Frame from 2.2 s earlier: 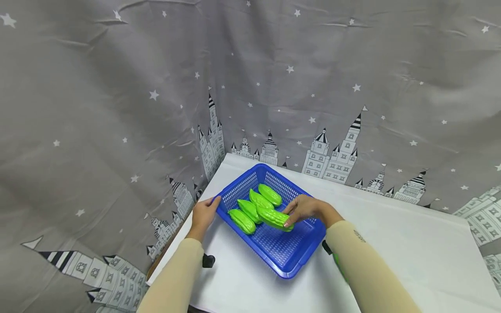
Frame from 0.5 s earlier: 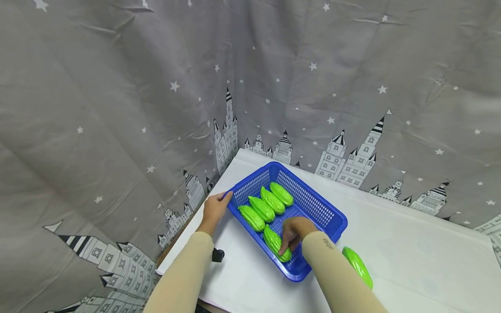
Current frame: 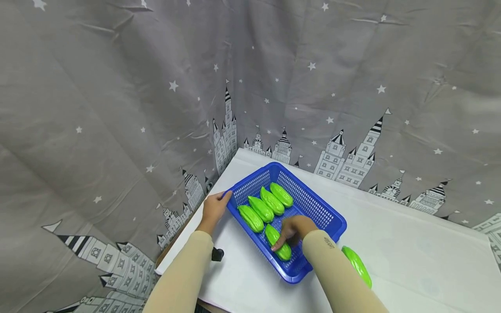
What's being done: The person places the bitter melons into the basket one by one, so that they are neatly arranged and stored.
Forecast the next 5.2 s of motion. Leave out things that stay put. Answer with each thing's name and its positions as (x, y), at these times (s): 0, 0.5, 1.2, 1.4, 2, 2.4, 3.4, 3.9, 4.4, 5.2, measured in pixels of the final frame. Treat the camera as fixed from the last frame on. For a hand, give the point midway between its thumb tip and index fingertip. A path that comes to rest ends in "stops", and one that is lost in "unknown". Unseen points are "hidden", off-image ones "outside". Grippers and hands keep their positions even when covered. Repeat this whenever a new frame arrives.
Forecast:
green bitter melon: (357, 266) (357, 266) (357, 266) (357, 266) (357, 266) (357, 266) (357, 266) (360, 268) (358, 268) (381, 239)
right hand: (270, 245) (271, 240) (266, 207) (268, 199) (291, 184) (318, 192) (355, 246) (347, 263) (344, 266) (363, 240)

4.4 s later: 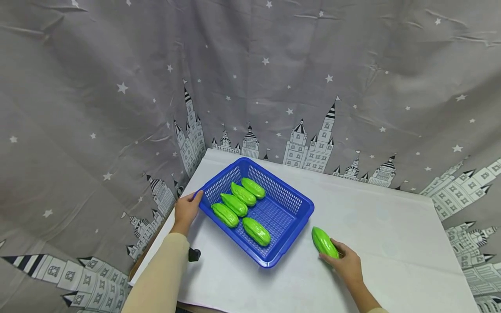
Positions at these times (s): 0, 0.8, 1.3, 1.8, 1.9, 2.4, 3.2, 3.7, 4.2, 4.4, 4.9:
green bitter melon: (325, 244) (340, 214) (332, 201) (297, 193) (291, 195) (272, 202) (262, 219) (257, 227) stops
right hand: (316, 247) (329, 219) (323, 203) (289, 194) (284, 196) (265, 204) (256, 220) (253, 227) (250, 228) (249, 225) (249, 203)

